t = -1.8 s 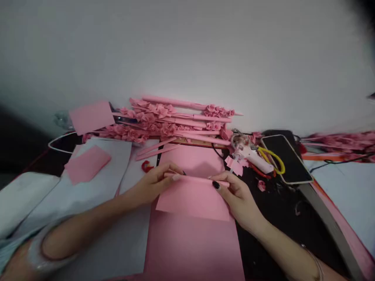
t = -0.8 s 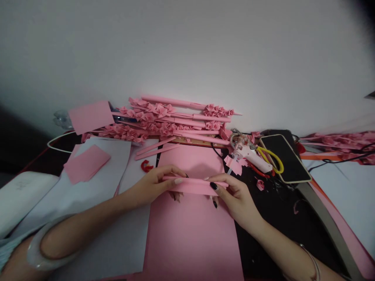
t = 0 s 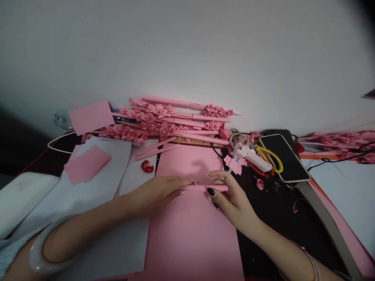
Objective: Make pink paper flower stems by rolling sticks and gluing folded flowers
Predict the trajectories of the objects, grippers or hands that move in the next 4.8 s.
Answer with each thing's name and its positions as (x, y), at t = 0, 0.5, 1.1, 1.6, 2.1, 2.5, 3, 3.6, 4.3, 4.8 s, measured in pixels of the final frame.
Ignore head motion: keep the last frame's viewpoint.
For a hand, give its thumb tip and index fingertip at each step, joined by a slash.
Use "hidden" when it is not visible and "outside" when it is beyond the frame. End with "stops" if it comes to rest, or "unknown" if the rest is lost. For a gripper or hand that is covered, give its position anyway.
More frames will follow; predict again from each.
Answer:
pink paper sheet rolled into a tube: (197, 188) (196, 185) (192, 182) (186, 172) (189, 184) (191, 187) (186, 186) (185, 182) (192, 188) (197, 182)
left hand: (182, 192)/(195, 184) (180, 186)/(187, 185) (178, 184)/(185, 182) (174, 175)/(180, 173) unknown
right hand: (211, 190)/(208, 178) (218, 183)/(216, 182) (224, 184)/(226, 195) (231, 178)/(231, 187) (219, 186)/(215, 186) (214, 199)/(211, 189) (216, 205)/(212, 198) (219, 197)/(215, 189) (211, 197)/(202, 189) (219, 184)/(217, 171)

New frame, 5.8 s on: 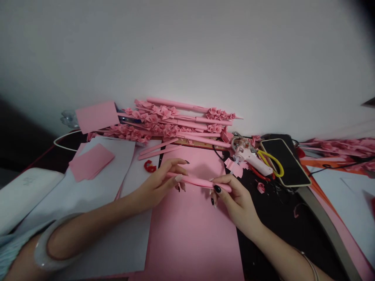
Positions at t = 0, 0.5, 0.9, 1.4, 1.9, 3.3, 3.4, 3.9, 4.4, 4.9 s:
pink paper sheet rolled into a tube: (199, 182) (200, 182) (199, 184) (198, 184) (197, 183) (198, 185) (196, 184) (187, 202) (185, 209) (191, 204)
left hand: (182, 175)/(187, 165) (185, 178)/(190, 176) (188, 183)/(193, 179) (188, 188)/(193, 179) (187, 182)/(184, 183) (188, 185)/(180, 184) (188, 186)/(180, 184) (189, 207)/(195, 204) (191, 216)/(196, 207) (196, 213)/(203, 222)
right hand: (217, 186)/(214, 184) (218, 183)/(215, 182) (216, 184)/(213, 182) (213, 186)/(211, 186) (212, 188)/(211, 185) (214, 187)/(212, 187) (211, 190)/(209, 188) (202, 203)/(195, 202) (201, 206)/(193, 205) (192, 217)/(185, 220)

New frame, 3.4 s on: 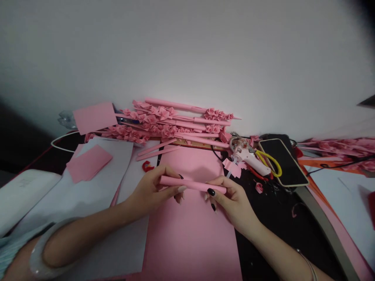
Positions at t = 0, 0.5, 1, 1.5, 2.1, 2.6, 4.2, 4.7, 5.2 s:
pink paper sheet rolled into a tube: (193, 185) (185, 203) (183, 210) (188, 204) (194, 198) (189, 177) (181, 182) (183, 184) (184, 186)
decorated pale pink hot glue gun: (245, 155) (245, 155) (245, 155) (245, 155) (245, 155) (245, 155) (263, 146) (235, 169) (219, 180)
left hand: (185, 186)/(178, 185) (186, 208)/(192, 205) (188, 217)/(193, 208) (193, 214)/(200, 222) (190, 201)/(194, 196) (194, 187)/(203, 189) (185, 182)/(189, 181) unknown
right hand: (209, 190)/(207, 188) (200, 203)/(193, 203) (199, 206)/(191, 205) (190, 217)/(183, 220) (205, 206)/(200, 202) (207, 195)/(206, 199) (256, 159)/(259, 166) (234, 179)/(233, 180) (221, 188)/(218, 193)

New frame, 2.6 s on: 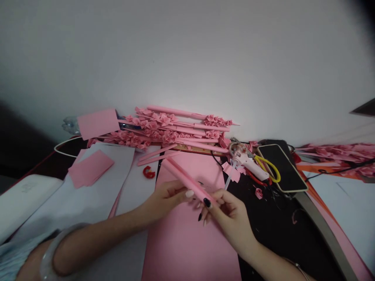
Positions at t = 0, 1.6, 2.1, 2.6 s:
pink paper sheet rolled into a tube: (189, 183) (182, 188) (183, 190) (184, 192)
decorated pale pink hot glue gun: (244, 159) (261, 153) (235, 176) (220, 186)
left hand: (194, 193)/(203, 195) (185, 187)/(189, 187) unknown
right hand: (207, 201)/(206, 205) (255, 165)/(258, 172) (234, 185)/(233, 186) (221, 194)/(218, 199)

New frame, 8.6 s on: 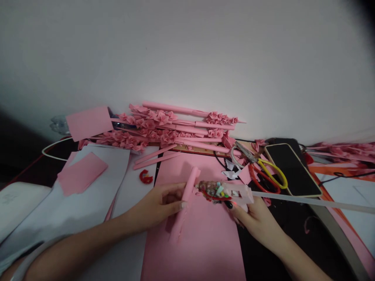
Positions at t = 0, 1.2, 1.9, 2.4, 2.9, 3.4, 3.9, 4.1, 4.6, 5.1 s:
decorated pale pink hot glue gun: (226, 192) (229, 188) (234, 182) (238, 181) (228, 191) (226, 198) (227, 194) (225, 199) (227, 192) (226, 193)
left hand: (191, 205)/(193, 204) (189, 207)/(198, 200) (189, 207)/(199, 196) (189, 207)/(198, 196) (189, 207)/(198, 195) stops
right hand: (228, 202)/(231, 210) (231, 196)/(236, 213) (234, 191)/(238, 211) (238, 189)/(237, 205) (231, 198)/(237, 215) (229, 206)/(237, 218) (229, 204)/(234, 215) (228, 209)/(235, 219) (229, 201)/(234, 212) (229, 204)/(229, 210)

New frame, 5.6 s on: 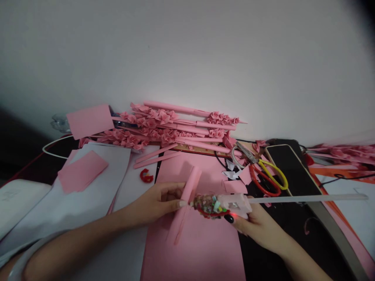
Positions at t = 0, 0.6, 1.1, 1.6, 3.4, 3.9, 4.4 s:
pink paper sheet rolled into a tube: (185, 203) (185, 203) (184, 202) (185, 201) (186, 197) stops
decorated pale pink hot glue gun: (222, 205) (222, 205) (221, 208) (220, 209) (216, 226) (215, 229) (216, 231)
left hand: (189, 202)/(198, 193) (189, 202)/(197, 193) (188, 201)/(197, 193) (189, 201)/(198, 188) (190, 195)/(196, 184) (190, 193)/(195, 182) (189, 192)/(194, 181)
right hand: (225, 217)/(231, 222) (225, 216)/(232, 223) (225, 216)/(234, 224) (224, 218)/(233, 227) (226, 235)/(235, 242) (226, 239)/(235, 243) (225, 239)/(236, 243)

